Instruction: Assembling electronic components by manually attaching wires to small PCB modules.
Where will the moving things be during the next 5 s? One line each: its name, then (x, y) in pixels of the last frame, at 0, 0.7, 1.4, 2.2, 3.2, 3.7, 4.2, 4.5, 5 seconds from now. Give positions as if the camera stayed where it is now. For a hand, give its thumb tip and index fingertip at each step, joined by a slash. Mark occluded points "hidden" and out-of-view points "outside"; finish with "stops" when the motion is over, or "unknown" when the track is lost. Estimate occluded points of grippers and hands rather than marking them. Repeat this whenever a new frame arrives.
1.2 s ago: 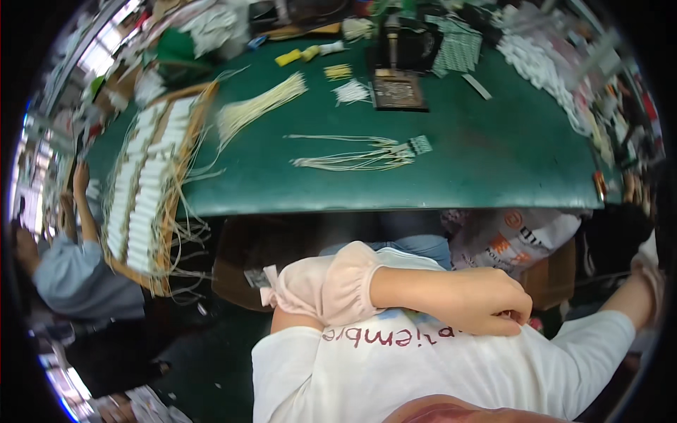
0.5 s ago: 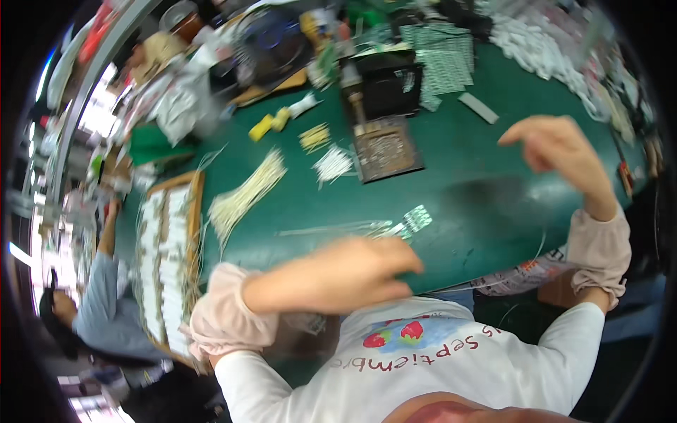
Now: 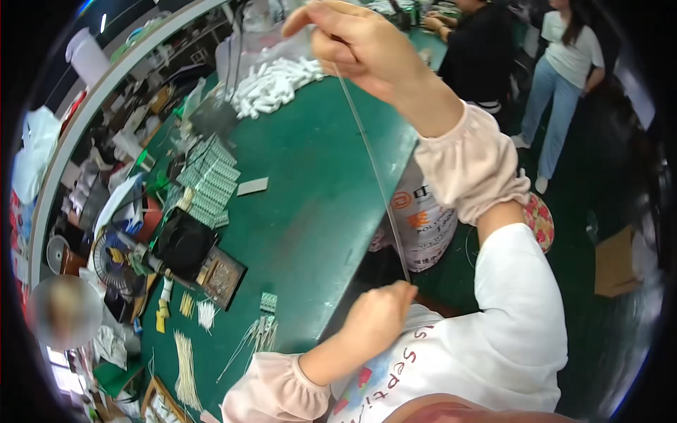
small green circuit board panel: (269, 302) (269, 301) (272, 297) (239, 307) (238, 302) (226, 299) (218, 294) (215, 290) (213, 290)
thin silver solder wire: (376, 174) (334, 279) (302, 282) (264, 294) (258, 294) (250, 287) (241, 285) (243, 288) (240, 291)
short yellow wire: hidden hidden hidden hidden (219, 321) hidden hidden hidden (199, 295)
left hand: (411, 288)/(404, 292) (272, 376)/(266, 358) (186, 315)/(187, 313) (219, 316)/(217, 314) (223, 314)/(220, 312) (213, 308)/(210, 309) (208, 304)/(205, 304) (204, 302)/(201, 301) (203, 302)/(200, 302)
right hand: (246, 65)/(243, 91) (276, 303)/(259, 296) (278, 296)/(257, 287) (232, 302)/(232, 300) (228, 301)/(232, 296) (217, 287)/(223, 280) (209, 281)/(215, 276) (210, 280)/(212, 278) (209, 281)/(209, 280)

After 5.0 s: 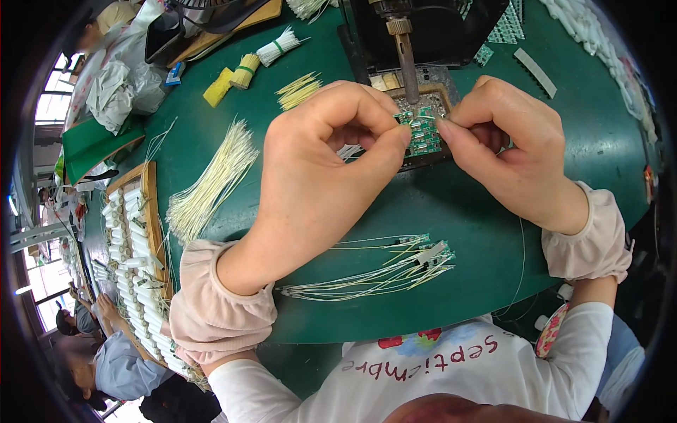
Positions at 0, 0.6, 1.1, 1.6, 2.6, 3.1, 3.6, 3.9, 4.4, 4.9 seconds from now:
small green circuit board panel: (420, 132) (419, 158) (415, 185) (412, 185) (411, 187) (421, 166) (424, 172) (423, 173) (422, 168) (421, 142)
thin silver solder wire: (523, 237) (517, 240) (507, 252) (501, 248) (505, 250) (512, 249) (515, 253) (515, 254) (511, 245) (513, 240)
short yellow wire: (403, 122) (403, 149) (395, 195) (396, 193) (396, 194) hidden hidden hidden hidden hidden
long cream wire: hidden hidden hidden hidden (297, 218) (361, 175) (372, 162) (376, 161) hidden hidden
left hand: (398, 140)/(395, 135) (393, 165)/(391, 164) (391, 208)/(380, 184) (196, 226)/(195, 223) (279, 224)/(279, 218) (388, 167)/(388, 159) (397, 171)/(395, 168) (401, 177)/(399, 174) (400, 173)/(398, 173) (403, 148)/(397, 144)
right hand: (451, 124)/(465, 130) (437, 171)/(448, 166) (433, 194)/(443, 192) (432, 190)/(446, 189) (432, 192)/(442, 190) (436, 173)/(447, 173) (439, 182)/(453, 182) (438, 181)/(452, 182) (442, 170)/(453, 168) (444, 138)/(455, 140)

